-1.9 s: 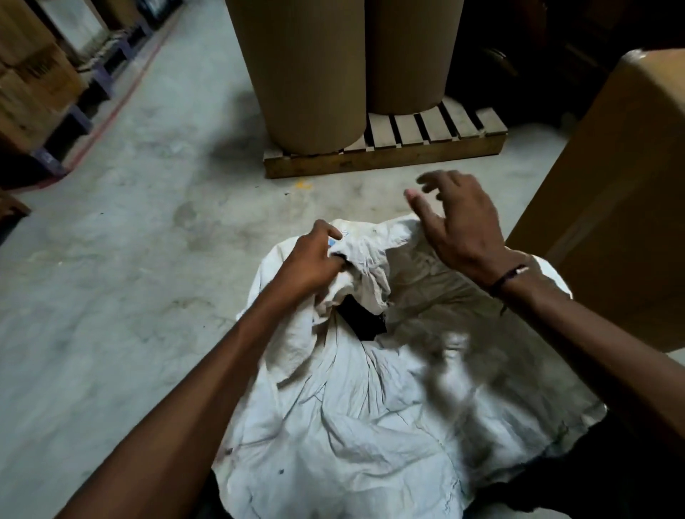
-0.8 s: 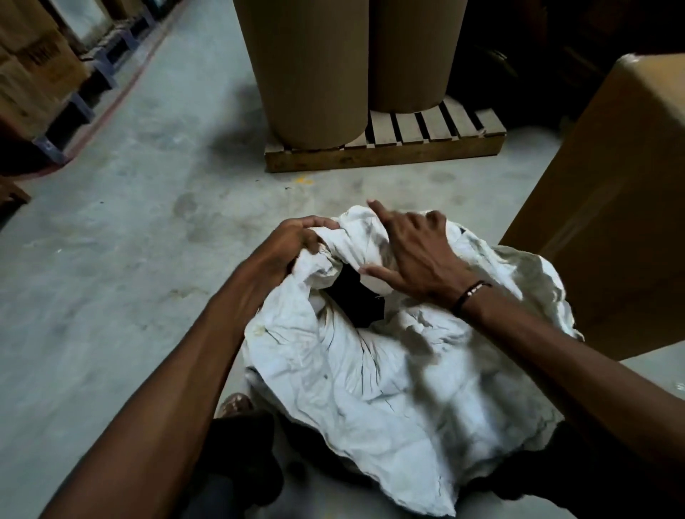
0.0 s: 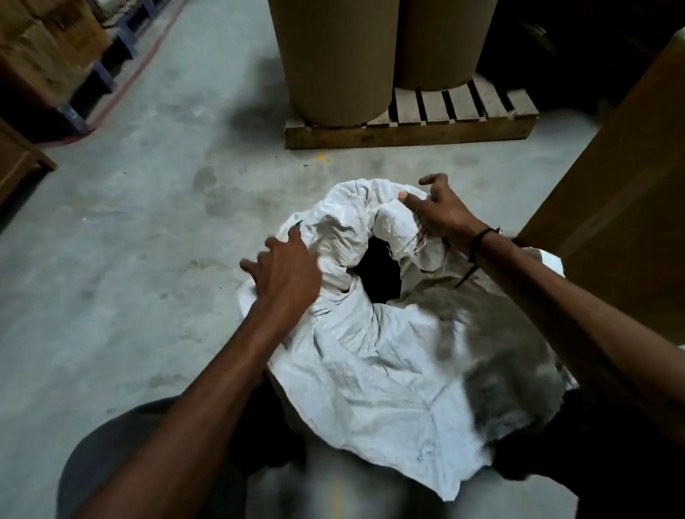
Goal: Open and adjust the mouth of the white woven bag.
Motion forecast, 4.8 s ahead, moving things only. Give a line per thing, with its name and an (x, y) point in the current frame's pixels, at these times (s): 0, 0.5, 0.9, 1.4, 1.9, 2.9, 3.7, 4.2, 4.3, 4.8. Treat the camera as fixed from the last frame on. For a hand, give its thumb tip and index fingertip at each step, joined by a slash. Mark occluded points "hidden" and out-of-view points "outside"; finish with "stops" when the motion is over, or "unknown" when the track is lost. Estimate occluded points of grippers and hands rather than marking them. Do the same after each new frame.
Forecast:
white woven bag: (398, 326) (404, 310) (412, 323) (414, 337) (413, 318) (373, 300) (367, 308) (360, 303) (367, 304) (355, 304)
left hand: (311, 257)/(292, 229) (271, 229)/(292, 232) (354, 247)/(340, 231) (432, 310)/(444, 282) (443, 242)/(451, 238) (455, 278)/(401, 223) (424, 325)/(386, 249) (403, 300)/(382, 241) (398, 334)/(377, 260) (344, 288)/(343, 272)
right hand: (401, 192)/(420, 184) (433, 176)/(448, 194) (413, 212)/(441, 190) (503, 247)/(541, 217) (491, 295)/(551, 241) (460, 175)/(468, 193) (435, 234)/(497, 191) (411, 288)/(400, 211) (433, 260)/(431, 192) (406, 292)/(400, 214)

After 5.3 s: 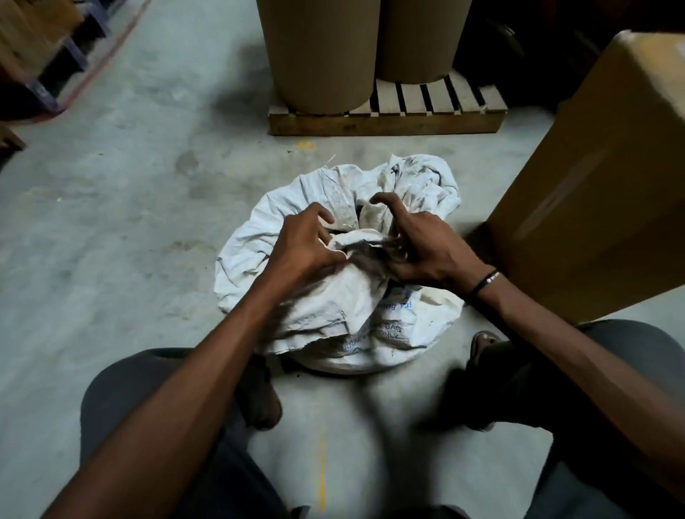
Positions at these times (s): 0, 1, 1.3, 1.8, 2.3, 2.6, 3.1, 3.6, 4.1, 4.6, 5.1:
left hand: (347, 261)/(332, 225) (340, 262)/(321, 216) (346, 268)/(334, 230) (337, 300)/(329, 244) (319, 261)/(324, 233) (339, 307)/(325, 241) (325, 291)/(333, 248) (357, 259)/(335, 210) (361, 232)/(341, 191) (374, 248)/(345, 196) (314, 282)/(332, 232)
right hand: (377, 255)/(377, 200) (360, 254)/(358, 218) (407, 252)/(376, 208) (408, 249)/(389, 217) (387, 260)/(369, 204) (391, 249)/(375, 203) (371, 231)/(398, 209) (396, 290)/(400, 253) (381, 238)/(386, 204) (396, 236)/(405, 200) (413, 273)/(413, 213)

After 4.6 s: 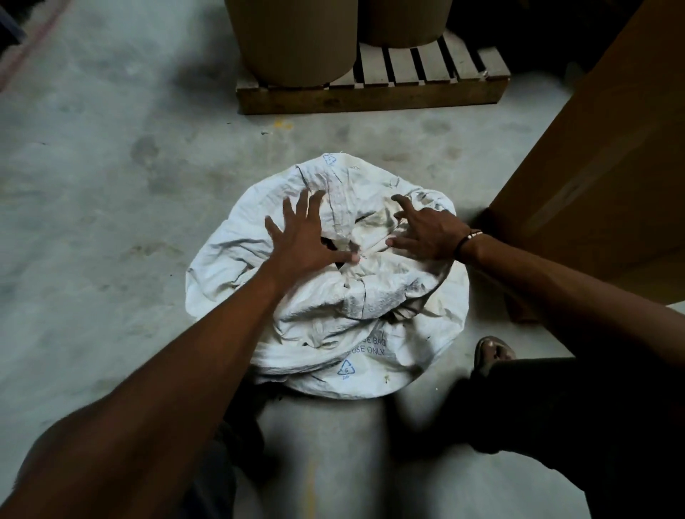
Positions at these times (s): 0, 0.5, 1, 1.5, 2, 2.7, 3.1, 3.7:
white woven bag: (332, 276) (327, 283) (331, 272) (341, 269) (349, 279) (353, 269) (353, 272) (353, 277)
left hand: (358, 259)/(321, 193) (286, 304)/(306, 239) (331, 210)/(324, 197) (333, 273)/(330, 247) (298, 263)/(305, 239) (341, 216)/(332, 216) (265, 289)/(268, 269) (366, 305)/(370, 323)
right hand: (386, 242)/(396, 195) (408, 289)/(406, 211) (340, 303)/(332, 300) (370, 262)/(367, 241) (403, 271)/(390, 251) (355, 260)/(355, 262) (450, 296)/(416, 248) (392, 231)/(393, 196)

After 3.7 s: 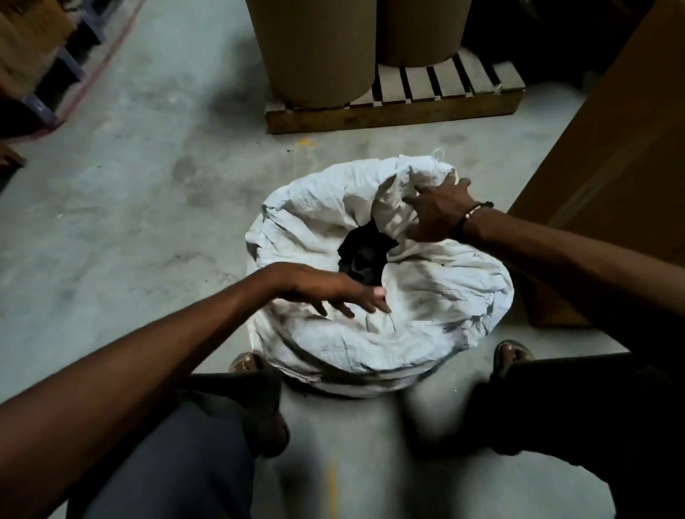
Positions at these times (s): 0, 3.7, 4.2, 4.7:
left hand: (385, 299)/(389, 317) (368, 300)/(350, 298) (358, 259)/(354, 255) (354, 298)/(340, 279)
right hand: (408, 235)/(408, 204) (401, 281)/(405, 280) (390, 312)/(401, 312) (392, 293)/(418, 298)

